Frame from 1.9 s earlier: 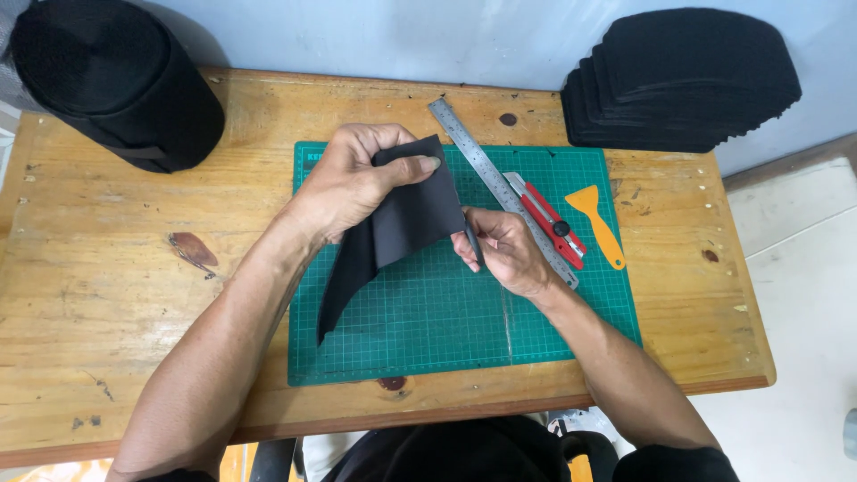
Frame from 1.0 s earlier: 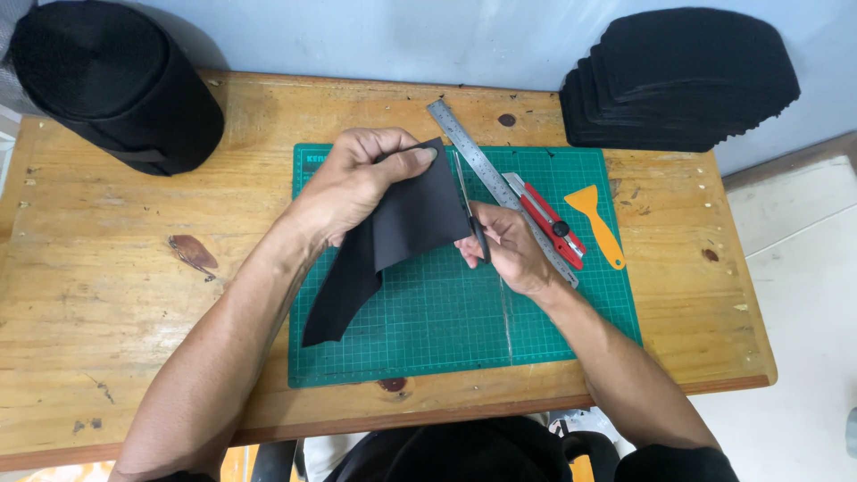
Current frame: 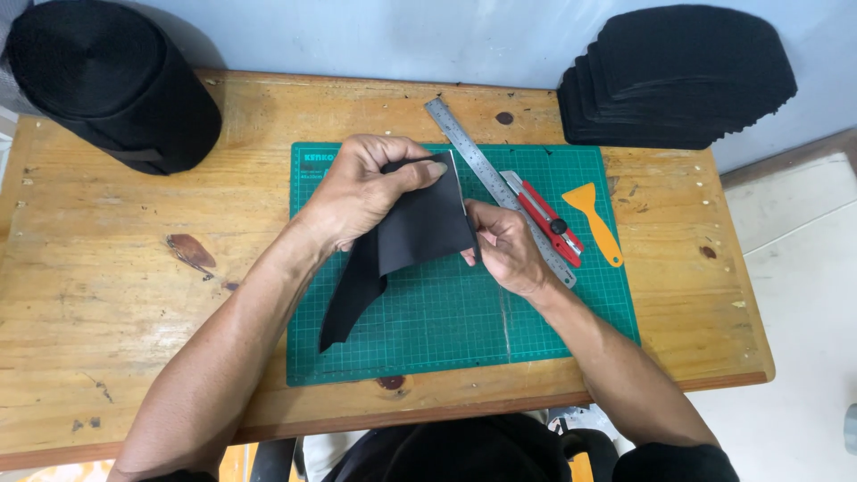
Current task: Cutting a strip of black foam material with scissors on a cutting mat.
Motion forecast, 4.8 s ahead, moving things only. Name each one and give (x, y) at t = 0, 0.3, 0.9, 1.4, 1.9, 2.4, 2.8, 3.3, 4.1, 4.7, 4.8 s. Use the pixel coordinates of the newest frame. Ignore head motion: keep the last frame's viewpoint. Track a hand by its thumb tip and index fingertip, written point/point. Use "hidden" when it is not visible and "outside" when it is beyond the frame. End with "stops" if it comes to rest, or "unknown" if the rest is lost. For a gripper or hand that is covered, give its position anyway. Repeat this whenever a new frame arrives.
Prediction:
black foam strip: (392, 244) (391, 243) (392, 244) (388, 244) (387, 241) (383, 225) (382, 227) (385, 232) (385, 237) (393, 229) (398, 236)
black-handled scissors: (465, 212) (466, 212) (464, 212) (462, 211) (460, 207) (460, 216) (464, 210) (459, 211) (461, 214) (497, 178) (509, 179)
left hand: (432, 167)/(438, 170) (434, 167)/(442, 164) (432, 166)/(440, 168) (432, 168)/(440, 171) (430, 167)/(437, 169) (425, 157)/(429, 144) (425, 153)/(426, 142) (430, 157)/(431, 146) (431, 164)/(434, 155) (419, 150)/(425, 166) (416, 152)/(421, 169)
right hand: (452, 237)/(465, 250) (452, 241)/(465, 250) (449, 237)/(465, 254) (447, 235)/(464, 255) (449, 229)/(464, 251) (447, 238)/(458, 253) (450, 238)/(463, 254) (446, 241)/(464, 256) (442, 245)/(461, 254) (489, 188)/(471, 208) (488, 193)/(475, 192)

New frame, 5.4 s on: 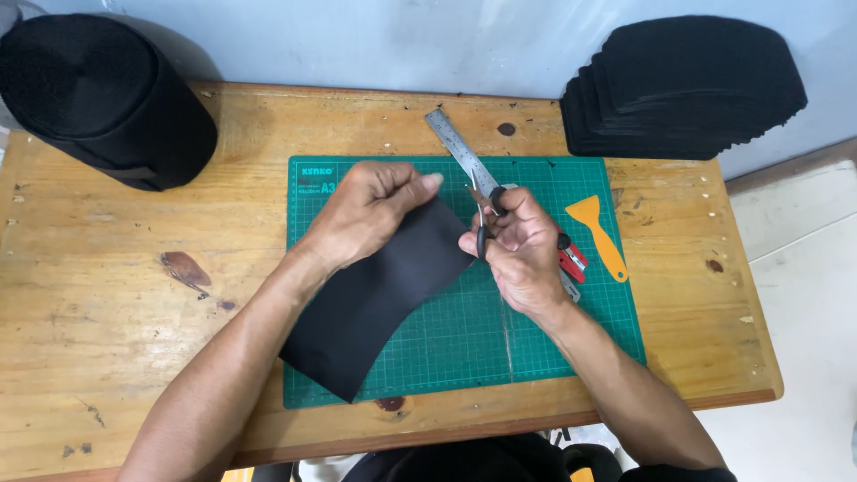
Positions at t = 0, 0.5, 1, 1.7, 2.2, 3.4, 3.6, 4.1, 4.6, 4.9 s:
black foam strip: (380, 292) (381, 265) (357, 219) (345, 208) (380, 254) (401, 254) stops
black-handled scissors: (483, 212) (540, 170) (549, 177) (608, 168) (535, 177) (477, 218) (469, 220) (466, 223) stops
left hand: (428, 182)/(422, 207) (408, 188)/(402, 186) (357, 131)/(335, 138) (338, 126)/(326, 128) (391, 170)/(396, 165) (426, 182)/(414, 161) (434, 176)/(418, 155) (427, 167)/(410, 155) stops
right hand: (458, 239)/(491, 208) (510, 188)/(533, 182) (538, 204)/(510, 192) (594, 190)/(557, 160) (517, 195)/(506, 206) (458, 235)/(465, 243) (456, 242)/(463, 260) (450, 244)/(466, 262) stops

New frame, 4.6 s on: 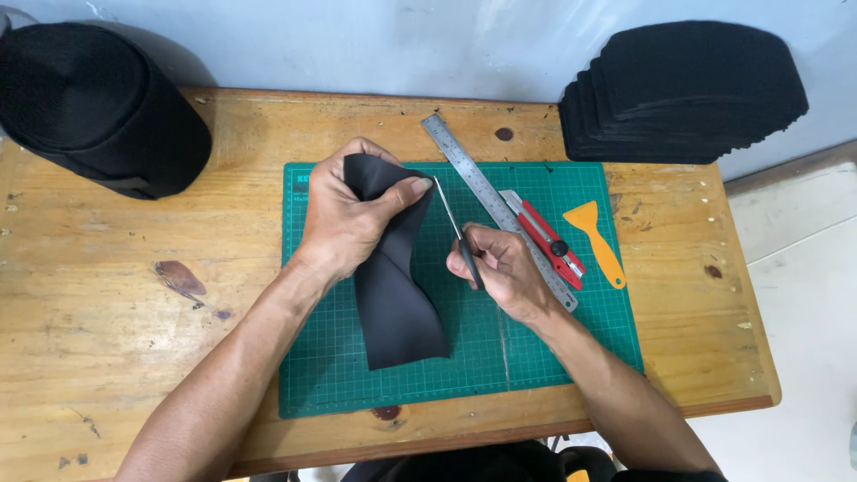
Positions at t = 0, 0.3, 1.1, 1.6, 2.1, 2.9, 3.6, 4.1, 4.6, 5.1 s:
black foam strip: (388, 262) (388, 264) (389, 265) (412, 281) (420, 292) (423, 296) (412, 291) (400, 287) (386, 287) (371, 285)
black-handled scissors: (459, 236) (458, 237) (460, 236) (459, 241) (465, 242) (467, 245) (466, 245) (463, 245) (460, 250) (456, 253)
left hand: (421, 182)/(402, 170) (423, 183)/(404, 172) (424, 184)/(402, 171) (438, 192)/(413, 186) (453, 204)/(426, 197) (455, 209)/(431, 201) (452, 207)/(430, 195) (444, 208)/(427, 191) (439, 214)/(427, 196) (433, 218)/(420, 195)
right hand: (442, 258)/(457, 275) (441, 259)/(455, 276) (442, 260)/(461, 281) (439, 263)/(454, 288) (442, 261)/(450, 278) (448, 265)/(445, 280) (449, 270)/(447, 283) (447, 272)/(448, 288) (444, 279)/(448, 291) (441, 283)/(447, 293)

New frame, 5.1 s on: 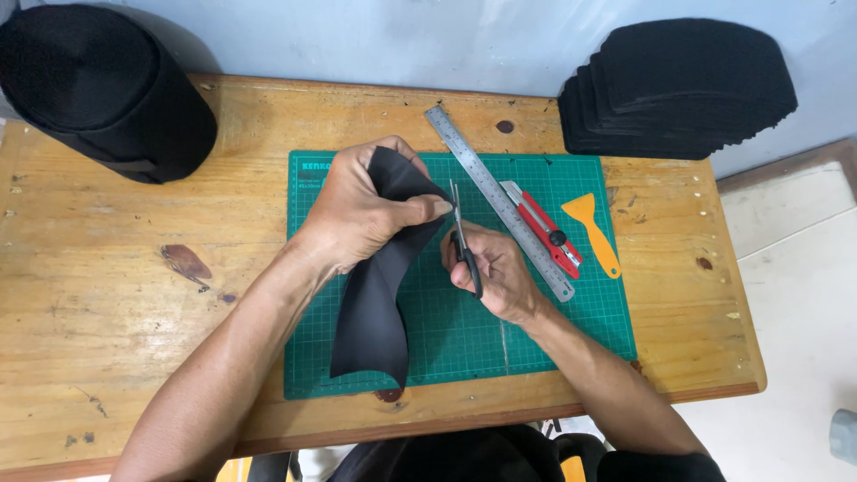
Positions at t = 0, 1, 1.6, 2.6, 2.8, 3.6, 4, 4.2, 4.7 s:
black foam strip: (380, 268) (376, 270) (374, 268) (361, 268) stops
left hand: (441, 204)/(429, 181) (439, 204)/(427, 184) (436, 203)/(426, 183) (427, 209)/(422, 189) (424, 209)/(419, 189) (422, 208)/(414, 187) stops
right hand: (448, 266)/(453, 278) (450, 271)/(453, 281) (447, 271)/(452, 284) (447, 275)/(451, 288) (443, 279)/(450, 288) (442, 276)/(451, 288) (438, 277)/(447, 287) stops

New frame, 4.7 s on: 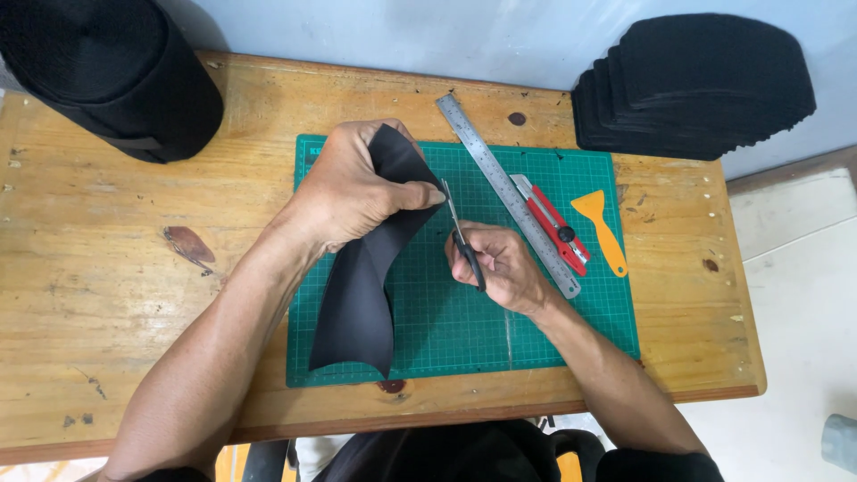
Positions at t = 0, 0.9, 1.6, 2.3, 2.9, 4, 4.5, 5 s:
black foam strip: (366, 253) (367, 251) (371, 246) (398, 229) (424, 231) (445, 255) stops
black-handled scissors: (459, 234) (459, 232) (462, 231) (484, 221) (492, 212) (479, 222) stops
left hand: (429, 193)/(423, 175) (428, 188)/(421, 171) (432, 181)/(421, 161) (436, 141)/(413, 132) (442, 142)/(411, 138) (459, 163)/(430, 165) (452, 163)/(427, 168) (450, 164)/(425, 171)
right hand: (443, 268)/(454, 280) (441, 265)/(455, 277) (451, 261)/(460, 281) (466, 245)/(465, 264) (473, 233)/(472, 256) (454, 236)/(445, 236) (454, 235)/(443, 222) (454, 232)/(440, 220)

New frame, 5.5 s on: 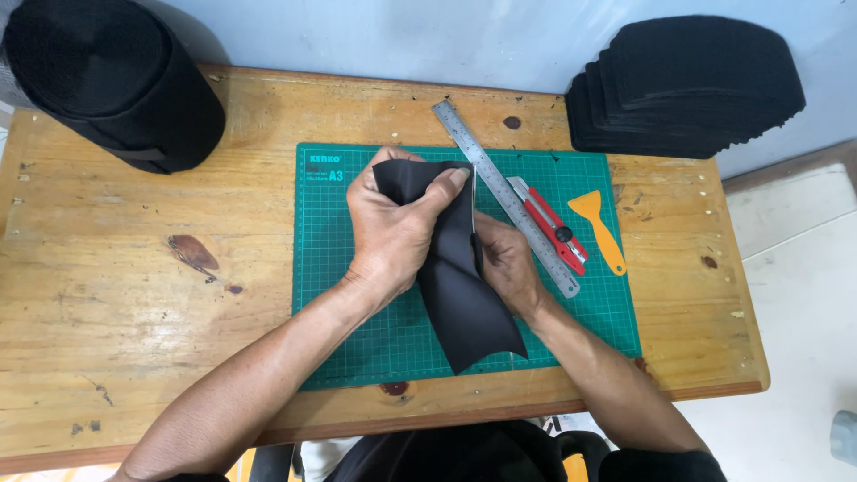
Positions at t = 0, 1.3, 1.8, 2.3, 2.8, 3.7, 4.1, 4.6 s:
black foam strip: (449, 262) (428, 256) (407, 256) (399, 255) (392, 255) (380, 256) stops
left hand: (452, 170)/(427, 177) (455, 168)/(428, 165) (453, 181)/(433, 170) (451, 183)/(434, 173) (448, 185)/(431, 176) (437, 194)/(426, 181) stops
right hand: (452, 238)/(436, 226) (473, 241)/(470, 263) (465, 250)/(468, 269) (463, 250)/(471, 269) (457, 252)/(466, 269) (456, 264)/(462, 277) stops

